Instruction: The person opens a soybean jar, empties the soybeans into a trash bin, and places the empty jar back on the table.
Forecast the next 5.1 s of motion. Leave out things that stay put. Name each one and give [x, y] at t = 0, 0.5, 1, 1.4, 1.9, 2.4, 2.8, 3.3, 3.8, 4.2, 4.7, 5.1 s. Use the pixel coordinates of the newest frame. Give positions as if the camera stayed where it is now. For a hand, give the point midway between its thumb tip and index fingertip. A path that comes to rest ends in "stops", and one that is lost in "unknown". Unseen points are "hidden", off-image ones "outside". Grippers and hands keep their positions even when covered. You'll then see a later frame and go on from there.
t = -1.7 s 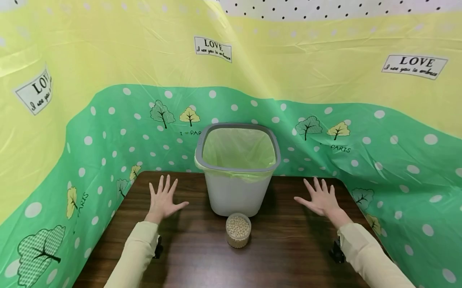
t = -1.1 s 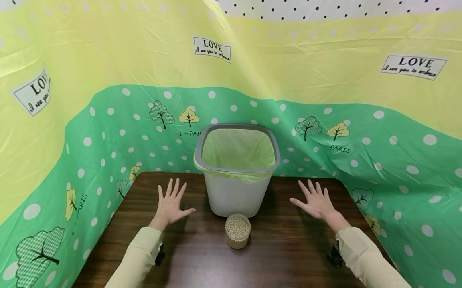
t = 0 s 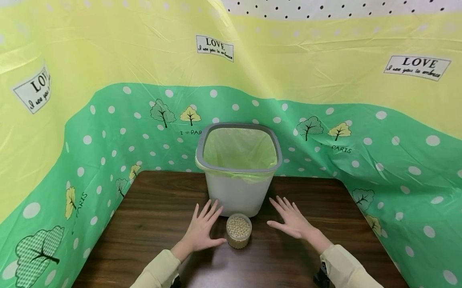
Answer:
clear plastic jar: [239, 232] [239, 232] [239, 232] [239, 231] [239, 230] [242, 219] [243, 216] [242, 221] [242, 218] [244, 221] [244, 214] [245, 216]
round translucent jar lid: [239, 226] [239, 226] [239, 226] [238, 227] [238, 225] [238, 214] [239, 212] [237, 213] [237, 212] [239, 213] [240, 206] [241, 207]
left hand: [231, 224] [242, 227] [244, 226] [244, 228] [246, 228] [244, 216] [245, 214] [241, 211] [243, 212] [239, 212] [240, 207] [240, 207]
right hand: [277, 211] [265, 226] [255, 233] [246, 233] [246, 231] [248, 220] [251, 215] [250, 216] [249, 216] [251, 217] [253, 211] [253, 211]

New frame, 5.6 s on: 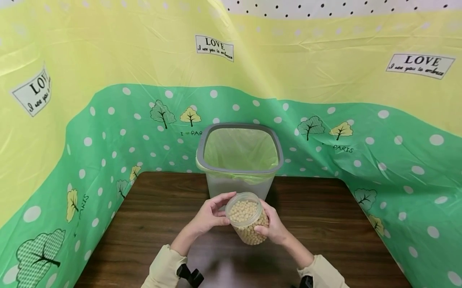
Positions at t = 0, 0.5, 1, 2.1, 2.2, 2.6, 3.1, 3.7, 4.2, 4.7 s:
clear plastic jar: [248, 219] [249, 212] [248, 214] [250, 217] [249, 218] [250, 209] [250, 212] [252, 211] [259, 211] [261, 213]
round translucent jar lid: [244, 210] [245, 204] [245, 207] [247, 210] [245, 211] [247, 205] [246, 208] [230, 199] [207, 200] [195, 211]
left hand: [240, 209] [243, 205] [244, 205] [240, 206] [241, 208] [241, 204] [243, 205] [230, 196] [206, 200] [195, 211]
right hand: [257, 214] [257, 210] [257, 209] [258, 211] [257, 213] [258, 206] [259, 210] [261, 209] [268, 209] [269, 212]

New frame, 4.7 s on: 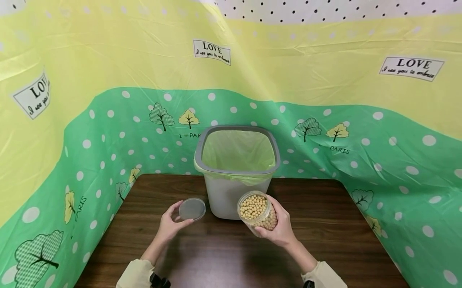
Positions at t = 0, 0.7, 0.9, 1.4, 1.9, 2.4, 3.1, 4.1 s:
clear plastic jar: [258, 213] [259, 214] [261, 213] [261, 213] [264, 212] [265, 214] [278, 188] [284, 139]
round translucent jar lid: [192, 210] [194, 230] [193, 232] stops
left hand: [193, 212] [197, 230] [197, 234] [195, 237] [192, 215] [203, 156] unknown
right hand: [266, 211] [268, 210] [270, 210] [270, 209] [273, 209] [274, 210] [288, 183] [294, 138]

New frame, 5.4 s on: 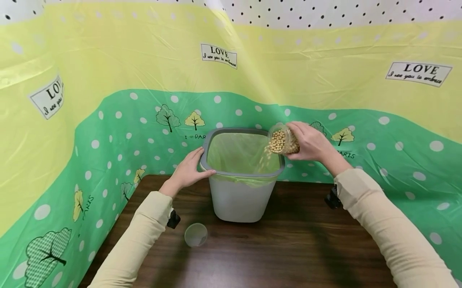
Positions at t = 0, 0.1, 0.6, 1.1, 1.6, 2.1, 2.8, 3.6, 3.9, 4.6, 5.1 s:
clear plastic jar: [284, 139] [284, 139] [281, 139] [280, 139] [280, 139] [280, 139] [278, 138] [274, 137] stops
right hand: [295, 140] [294, 139] [290, 139] [289, 141] [290, 141] [290, 141] [289, 141] [285, 139] [283, 141] [280, 142] [280, 145]

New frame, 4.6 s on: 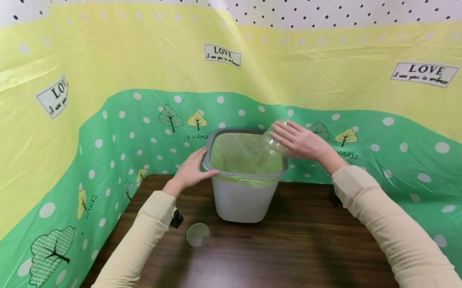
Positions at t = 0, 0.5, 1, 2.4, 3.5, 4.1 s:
clear plastic jar: [277, 138] [277, 140] [277, 142] [319, 178] [301, 221] [302, 224]
right hand: [283, 143] [284, 146] [287, 146] [330, 177] [312, 221] [313, 225]

